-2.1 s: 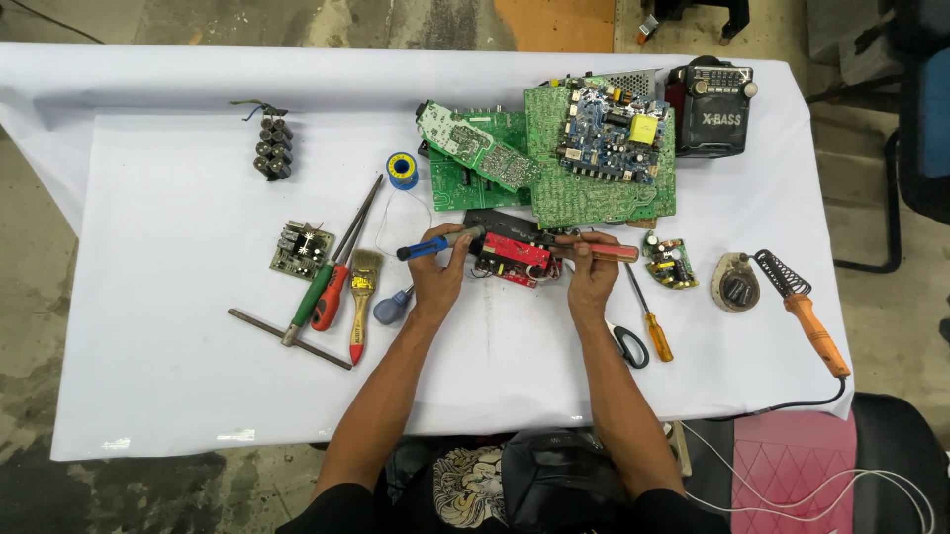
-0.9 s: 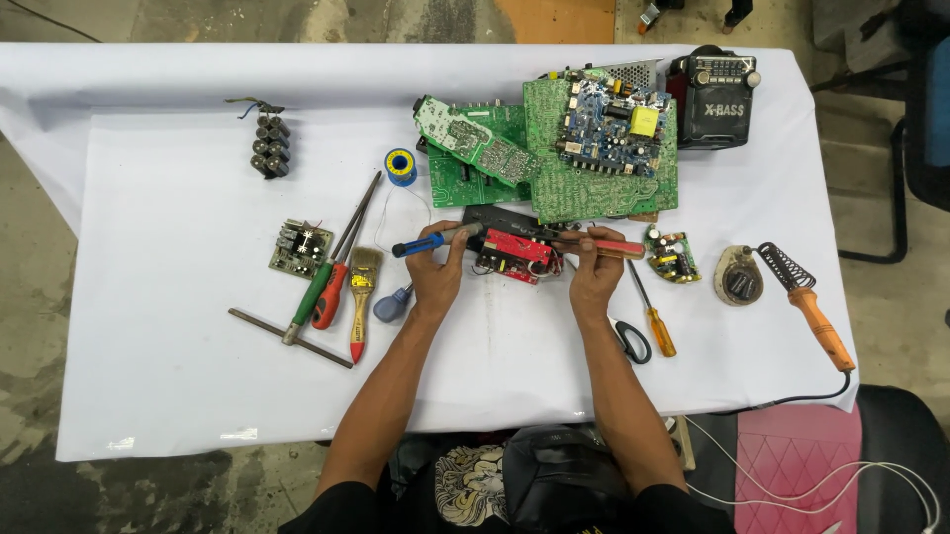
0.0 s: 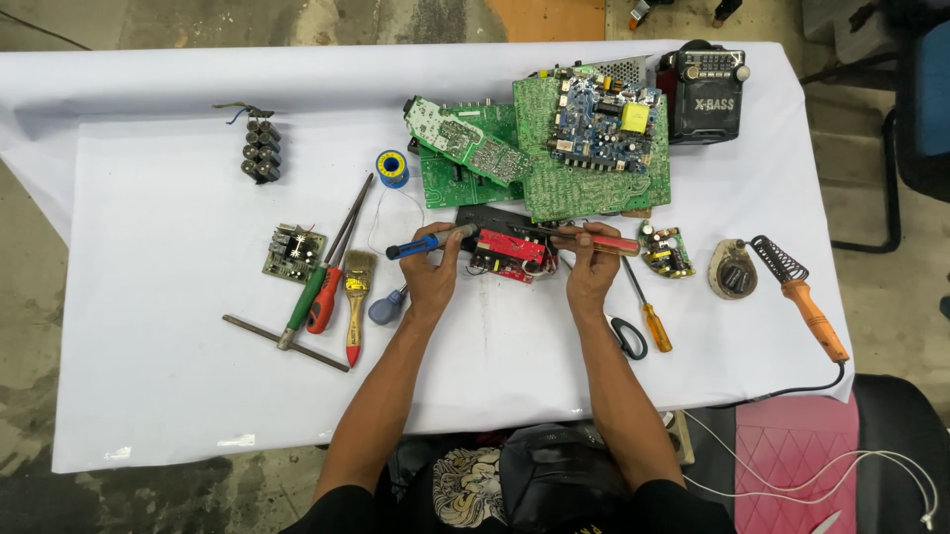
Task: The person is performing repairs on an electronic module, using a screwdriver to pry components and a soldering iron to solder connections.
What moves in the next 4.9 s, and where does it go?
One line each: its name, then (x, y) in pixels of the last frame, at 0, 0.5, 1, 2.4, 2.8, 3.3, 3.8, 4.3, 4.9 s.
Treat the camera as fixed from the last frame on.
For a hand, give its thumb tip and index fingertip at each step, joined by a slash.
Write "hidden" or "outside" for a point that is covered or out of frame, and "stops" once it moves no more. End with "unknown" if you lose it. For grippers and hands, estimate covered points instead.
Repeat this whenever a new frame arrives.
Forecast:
red-handled screwdriver: (592, 239) (590, 245) (587, 244) (588, 240) (590, 243) (599, 271) (593, 275) (598, 268) (595, 263)
right hand: (588, 233)/(587, 226) (582, 238)/(585, 230) (580, 239)/(583, 232) (585, 234)/(581, 226) (585, 238)/(587, 230) (589, 265)/(600, 254) (580, 270)/(590, 259) (591, 265)/(598, 254) (585, 256)/(589, 247)

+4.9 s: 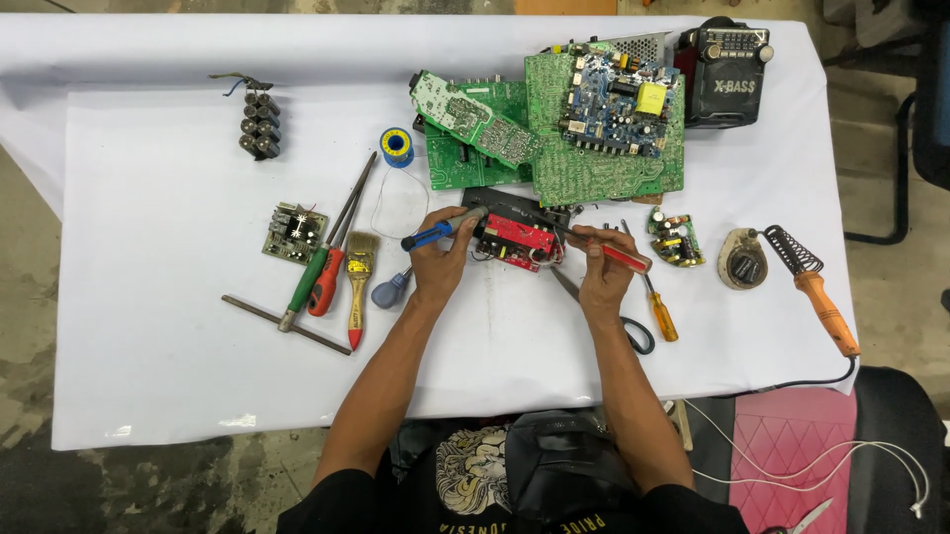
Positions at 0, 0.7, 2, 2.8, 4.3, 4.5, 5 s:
blue and silver desoldering pump: (442, 228) (456, 223) (458, 220) (448, 228) (476, 310) (481, 335) (481, 335)
red-handled screwdriver: (604, 249) (599, 244) (609, 260) (619, 260) (636, 274) (639, 283) (639, 283)
left hand: (474, 218)/(462, 211) (476, 219)/(468, 209) (469, 215)/(458, 211) (472, 218)/(460, 217) (453, 280)/(471, 269) (475, 221)/(459, 199) (474, 220)/(465, 201)
right hand: (594, 242)/(598, 233) (591, 237)/(590, 226) (600, 254)/(606, 242) (612, 259)/(618, 245) (645, 283)/(622, 271) (566, 264)/(567, 226) (537, 263)/(537, 232)

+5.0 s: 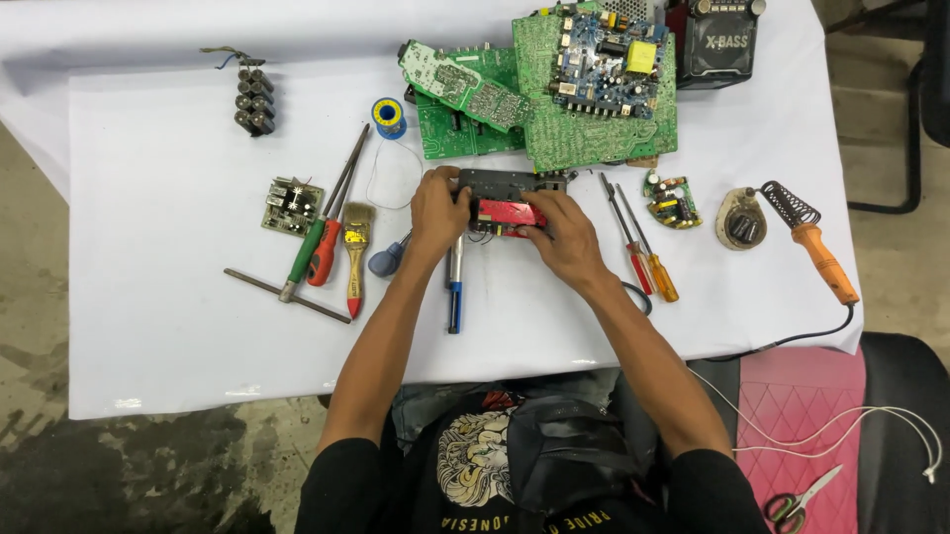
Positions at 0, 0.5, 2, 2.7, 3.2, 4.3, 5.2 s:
left hand: (465, 190)/(456, 172) (453, 208)/(449, 191) (457, 204)/(483, 187) (459, 200)/(473, 176) (459, 197)/(472, 177) (493, 215)/(494, 202) (491, 216)/(492, 203)
right hand: (527, 229)/(525, 196) (532, 242)/(528, 215) (534, 230)/(532, 234) (552, 218)/(558, 203) (554, 206)/(552, 202) stops

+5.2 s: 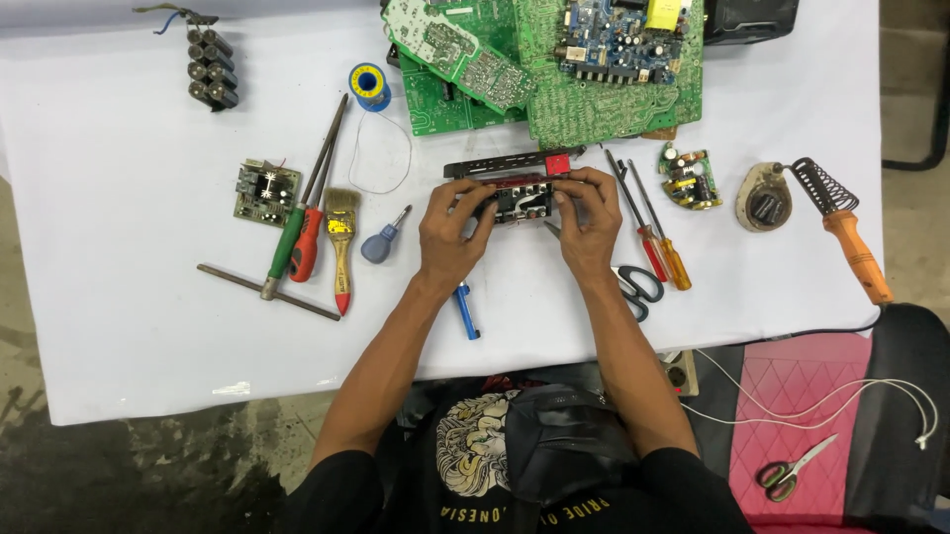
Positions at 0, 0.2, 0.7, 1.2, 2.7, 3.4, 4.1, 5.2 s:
left hand: (492, 202)/(493, 190) (490, 203)/(493, 188) (492, 201)/(493, 187) (493, 222)/(495, 191) (505, 218)/(498, 214) (526, 191)/(522, 189) stops
right hand: (560, 189)/(559, 183) (557, 188)/(560, 184) (548, 209)/(552, 204) (547, 211)/(548, 205) (545, 187)/(540, 181) (542, 190)/(547, 181) (532, 195)/(541, 182) (544, 189)/(544, 184)

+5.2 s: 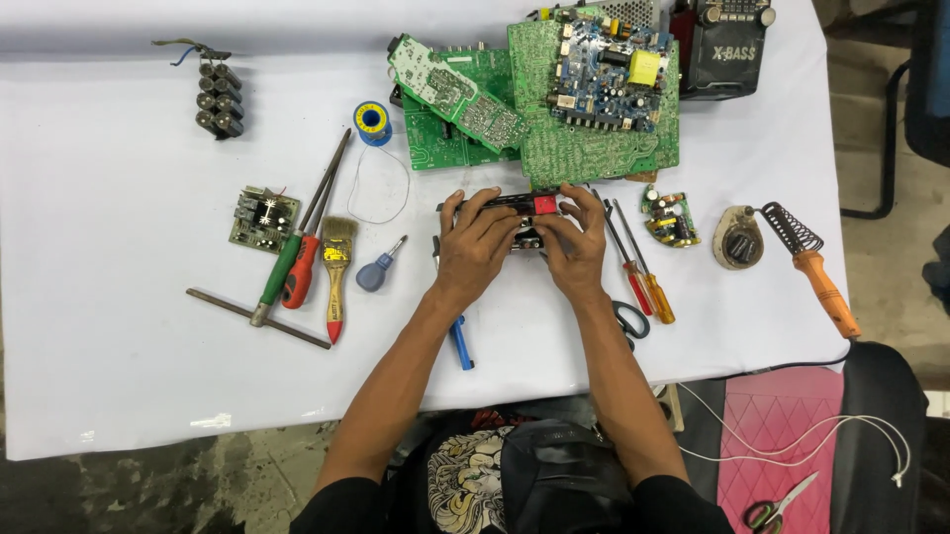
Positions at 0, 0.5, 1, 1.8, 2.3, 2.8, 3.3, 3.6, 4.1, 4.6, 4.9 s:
right hand: (537, 224)/(538, 220) (535, 223)/(539, 218) (528, 224)/(532, 220) (540, 223)/(539, 218) (539, 222)/(538, 220) (537, 224)/(538, 220) (524, 227)/(530, 219) (529, 222)/(527, 218) (524, 226)/(528, 213) (516, 227)/(518, 220) (516, 226)/(518, 221)

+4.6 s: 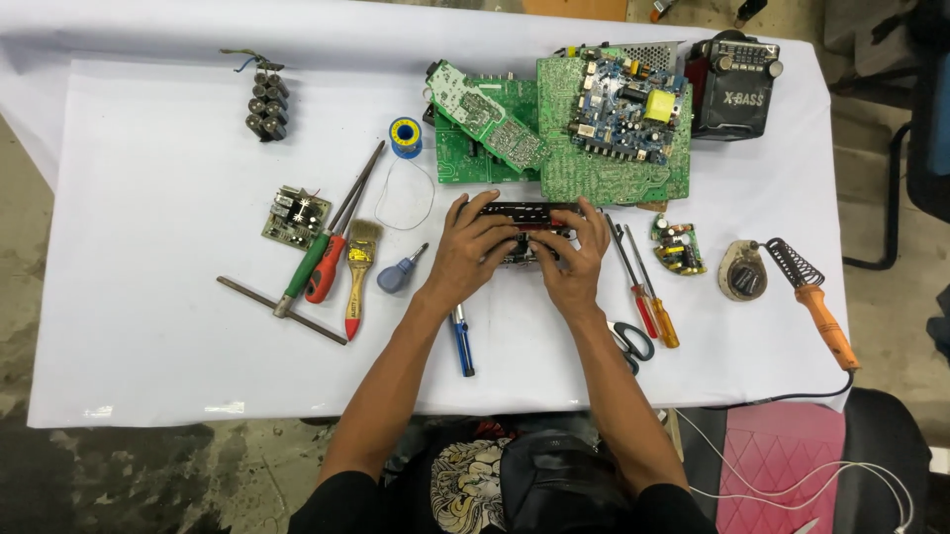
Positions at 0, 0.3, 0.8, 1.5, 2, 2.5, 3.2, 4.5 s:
left hand: (517, 242)/(517, 232) (520, 243)/(520, 234) (519, 244)/(517, 241) (517, 244)/(513, 244) (525, 243)/(520, 235) (537, 240)/(536, 236) (535, 241)/(533, 237) (543, 241)/(542, 234)
right hand: (531, 240)/(534, 234) (532, 239)/(534, 235) (533, 238)/(535, 235) (553, 239)/(557, 231) (554, 237)/(558, 233) (546, 240)/(549, 236) (545, 241)/(544, 235) (558, 242)/(559, 234)

